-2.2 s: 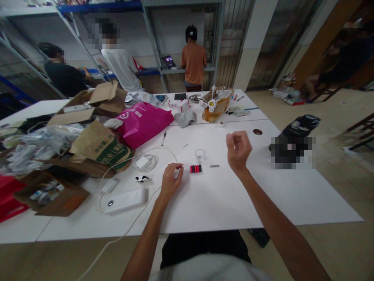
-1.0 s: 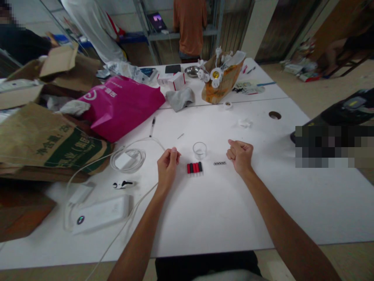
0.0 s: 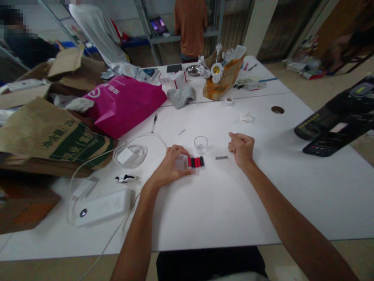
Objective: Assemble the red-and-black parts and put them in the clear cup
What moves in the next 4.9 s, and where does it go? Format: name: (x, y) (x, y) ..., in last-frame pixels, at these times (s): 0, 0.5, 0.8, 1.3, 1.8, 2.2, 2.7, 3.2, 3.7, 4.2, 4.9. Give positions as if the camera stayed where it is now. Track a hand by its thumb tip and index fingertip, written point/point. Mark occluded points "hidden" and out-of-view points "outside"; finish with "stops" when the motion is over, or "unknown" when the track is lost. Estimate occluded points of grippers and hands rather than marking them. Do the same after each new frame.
red banana plug: (189, 162) (174, 140) (173, 140) (173, 141) (172, 141) (169, 141) (171, 141) (179, 142) (183, 143) (179, 144) (179, 153)
small metal nut: (216, 158) (216, 158) (216, 158) (216, 158) (216, 158) (216, 158) (215, 156) (219, 136) (220, 134) (211, 151) (211, 156)
left hand: (195, 173)/(190, 157) (182, 146)/(172, 134) (180, 146)/(173, 135) (179, 145)/(173, 138) (179, 145)/(173, 141) (175, 144)/(171, 140) (178, 144)/(173, 141) (184, 145)/(181, 140) (186, 147)/(186, 140) (180, 145)/(181, 142) (181, 154)/(180, 156)
right hand: (227, 132)/(241, 146) (226, 133)/(241, 146) (226, 132)/(240, 145) (225, 133)/(240, 145) (220, 139)/(227, 144) (214, 161)/(216, 156) (213, 159)/(216, 158) (219, 137)/(220, 135) (221, 136)/(223, 132) (211, 151)/(214, 152) (211, 157)/(213, 158)

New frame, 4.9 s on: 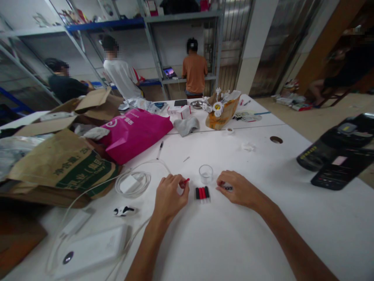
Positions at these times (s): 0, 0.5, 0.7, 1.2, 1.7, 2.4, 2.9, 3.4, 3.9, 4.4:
red banana plug: (185, 182) (188, 190) (188, 187) (177, 173) (177, 176) (177, 180) (182, 182) (182, 178) (184, 177) (183, 169)
small metal nut: (217, 186) (219, 187) (220, 186) hidden hidden hidden hidden hidden hidden (219, 170)
left hand: (186, 183)/(186, 186) (188, 193)/(192, 185) (189, 191)/(192, 185) (182, 174)/(180, 170) (166, 168)/(176, 192) (177, 172)/(180, 172) (184, 173)/(184, 169) (184, 175)/(183, 169) (186, 180)/(184, 169) (190, 176)/(185, 166)
right hand: (218, 187)/(219, 189) (219, 188)/(221, 189) (221, 188)/(222, 189) (231, 163)/(229, 165) (254, 151)/(249, 174) (228, 165)/(225, 166) (220, 173)/(223, 175) (222, 172)/(220, 171) (220, 175)/(219, 174) (227, 170)/(226, 169)

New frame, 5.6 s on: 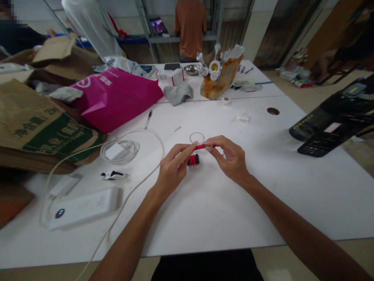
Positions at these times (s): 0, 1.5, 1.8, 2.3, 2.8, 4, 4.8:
red banana plug: (199, 147) (201, 149) (201, 149) (202, 147) (203, 151) (193, 150) (148, 132)
small metal nut: (206, 145) (207, 148) (208, 148) (211, 146) (210, 150) (200, 148) (142, 127)
left hand: (190, 155)/(200, 142) (188, 156)/(202, 146) (189, 156)/(201, 144) (192, 155)/(201, 143) (190, 158)/(204, 149) (192, 153)/(194, 147) (155, 134)/(156, 132)
right hand: (208, 149)/(204, 146) (207, 149)/(207, 153) (207, 149)/(208, 155) (208, 151)/(204, 145) (210, 148)/(215, 161) (237, 159)/(234, 167) unknown

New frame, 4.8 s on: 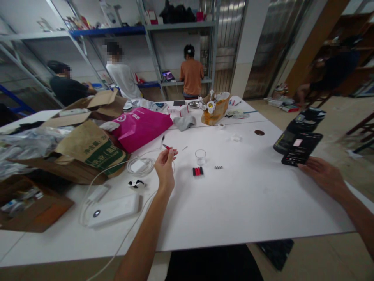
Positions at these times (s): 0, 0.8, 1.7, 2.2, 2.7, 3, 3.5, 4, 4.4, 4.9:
red banana plug: (168, 148) (171, 148) (175, 148) (176, 149) (180, 147) (201, 151) (198, 159) (201, 156) stops
small metal nut: (164, 145) (167, 145) (172, 144) (172, 145) (177, 143) hidden hidden hidden hidden hidden
left hand: (173, 149)/(172, 149) (176, 149)/(175, 149) (180, 150)/(179, 149) (181, 150)/(180, 149) (187, 149)/(178, 141) (202, 145)/(201, 147) (198, 155)/(200, 156) (195, 168)/(191, 160) (197, 182)/(197, 168) (194, 174)/(194, 162)

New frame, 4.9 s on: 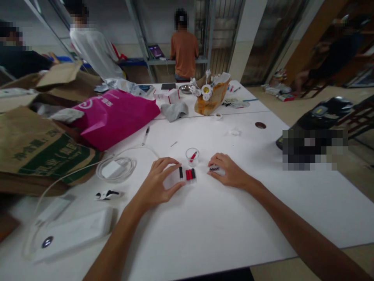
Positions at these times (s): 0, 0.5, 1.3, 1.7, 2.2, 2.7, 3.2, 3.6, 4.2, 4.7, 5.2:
black banana plug: (181, 173) (185, 171) (180, 164) (180, 163) (188, 168) (196, 172) stops
small metal nut: (210, 169) (212, 166) (220, 159) (216, 156) (204, 167) (202, 170) stops
left hand: (184, 182)/(185, 166) (189, 182)/(188, 163) (181, 173)/(183, 158) (178, 170)/(181, 156) (183, 174)/(189, 167) (188, 178)/(194, 171) stops
right hand: (210, 173)/(210, 169) (213, 169)/(212, 167) (221, 162)/(221, 159) (216, 160)/(216, 159) (207, 171)/(205, 169) (206, 174)/(201, 173) (205, 176)/(201, 175) (204, 176)/(201, 175) (205, 177)/(201, 175) (204, 177)/(201, 175) (204, 178)/(201, 172)

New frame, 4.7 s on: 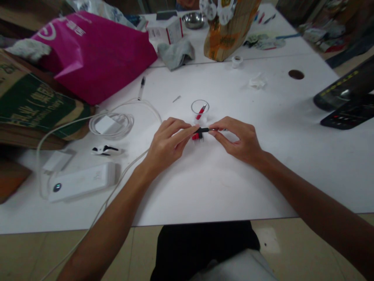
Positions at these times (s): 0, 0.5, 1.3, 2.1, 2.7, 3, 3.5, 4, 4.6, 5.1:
black banana plug: (203, 130) (203, 129) (203, 130) (203, 130) (203, 131) (203, 132) (204, 130) (215, 105) (197, 110) (197, 112)
small metal nut: (210, 130) (211, 128) (211, 130) (211, 130) (211, 131) (211, 132) (213, 128) (226, 101) hidden hidden
left hand: (192, 137)/(202, 127) (192, 137)/(202, 126) (193, 138)/(203, 127) (193, 137)/(202, 128) (193, 137)/(202, 129) (194, 138)/(202, 130) (196, 140)/(202, 130) (185, 130)/(189, 124) (178, 126)/(184, 123) (179, 127)/(185, 124)
right hand: (212, 134)/(208, 131) (212, 135)/(209, 127) (211, 135)/(211, 134) (212, 136)/(210, 132) (212, 136)/(211, 136) (212, 136)/(212, 138) (215, 131)/(214, 131) (228, 104)/(228, 105) (203, 106)/(200, 104) (202, 106)/(202, 104)

